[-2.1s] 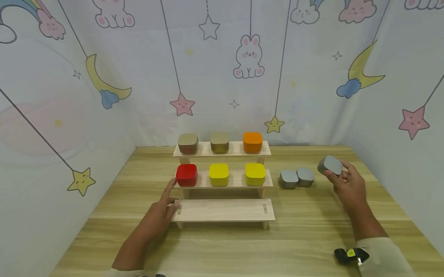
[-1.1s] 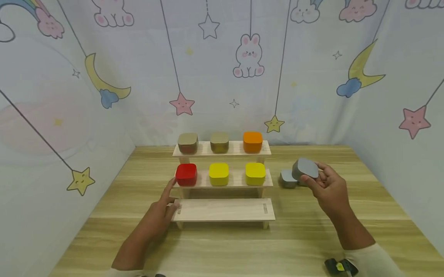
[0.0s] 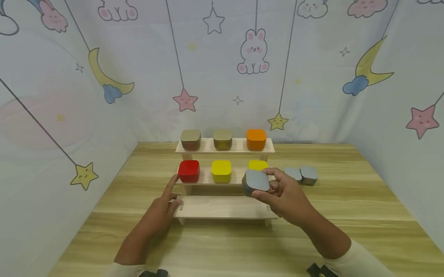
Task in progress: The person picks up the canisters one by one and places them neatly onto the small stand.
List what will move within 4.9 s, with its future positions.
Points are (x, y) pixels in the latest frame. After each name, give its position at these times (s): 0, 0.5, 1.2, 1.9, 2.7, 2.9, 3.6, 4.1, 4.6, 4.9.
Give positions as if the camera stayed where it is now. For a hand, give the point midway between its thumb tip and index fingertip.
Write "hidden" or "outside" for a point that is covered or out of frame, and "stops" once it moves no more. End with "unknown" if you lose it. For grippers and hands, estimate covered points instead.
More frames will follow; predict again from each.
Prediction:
gray square canister: (255, 182) (224, 197) (191, 204) stops
right hand: (252, 183) (220, 197) (190, 205) (188, 203) (188, 204) (189, 203) (190, 203) (204, 202) (230, 201) (244, 196)

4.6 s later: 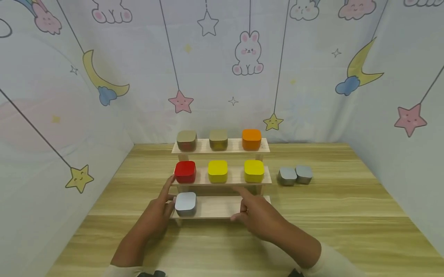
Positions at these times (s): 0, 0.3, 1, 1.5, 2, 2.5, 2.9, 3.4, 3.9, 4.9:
right hand: (227, 200) (241, 195) (284, 170) (302, 163) (306, 164) (306, 169) (305, 172) (301, 171) (300, 170) (304, 168)

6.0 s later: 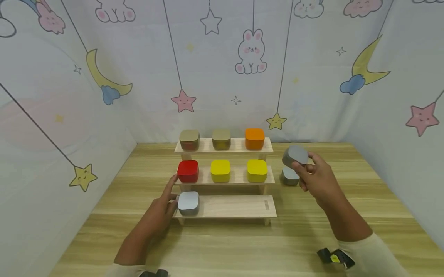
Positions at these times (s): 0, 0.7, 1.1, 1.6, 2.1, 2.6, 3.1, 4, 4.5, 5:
gray square canister: (296, 157) (275, 166) (257, 178) (236, 194) (226, 200) (221, 202) stops
right hand: (291, 156) (271, 165) (254, 178) (232, 194) (223, 200) (218, 201) (218, 201) (222, 202) (230, 203) (246, 198)

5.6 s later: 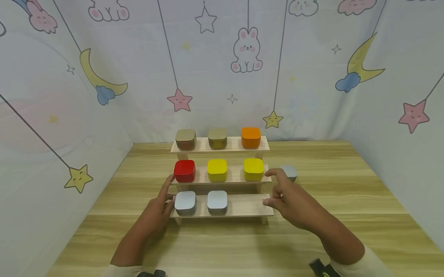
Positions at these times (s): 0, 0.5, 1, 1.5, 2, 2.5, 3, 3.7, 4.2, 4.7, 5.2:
right hand: (259, 186) (277, 167) (284, 164) (289, 167) (291, 167) (291, 165) (288, 169) (285, 171) (284, 172) stops

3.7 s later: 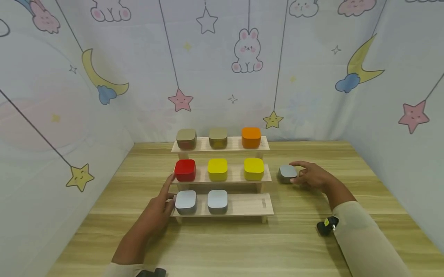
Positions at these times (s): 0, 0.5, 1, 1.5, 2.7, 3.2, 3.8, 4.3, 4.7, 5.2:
gray square canister: (288, 173) (288, 174) (290, 174) (289, 175) (286, 191) (274, 200) (260, 202) (256, 202) stops
right hand: (285, 171) (283, 172) (285, 172) (283, 174) (282, 190) (269, 198) (256, 199) (251, 199) stops

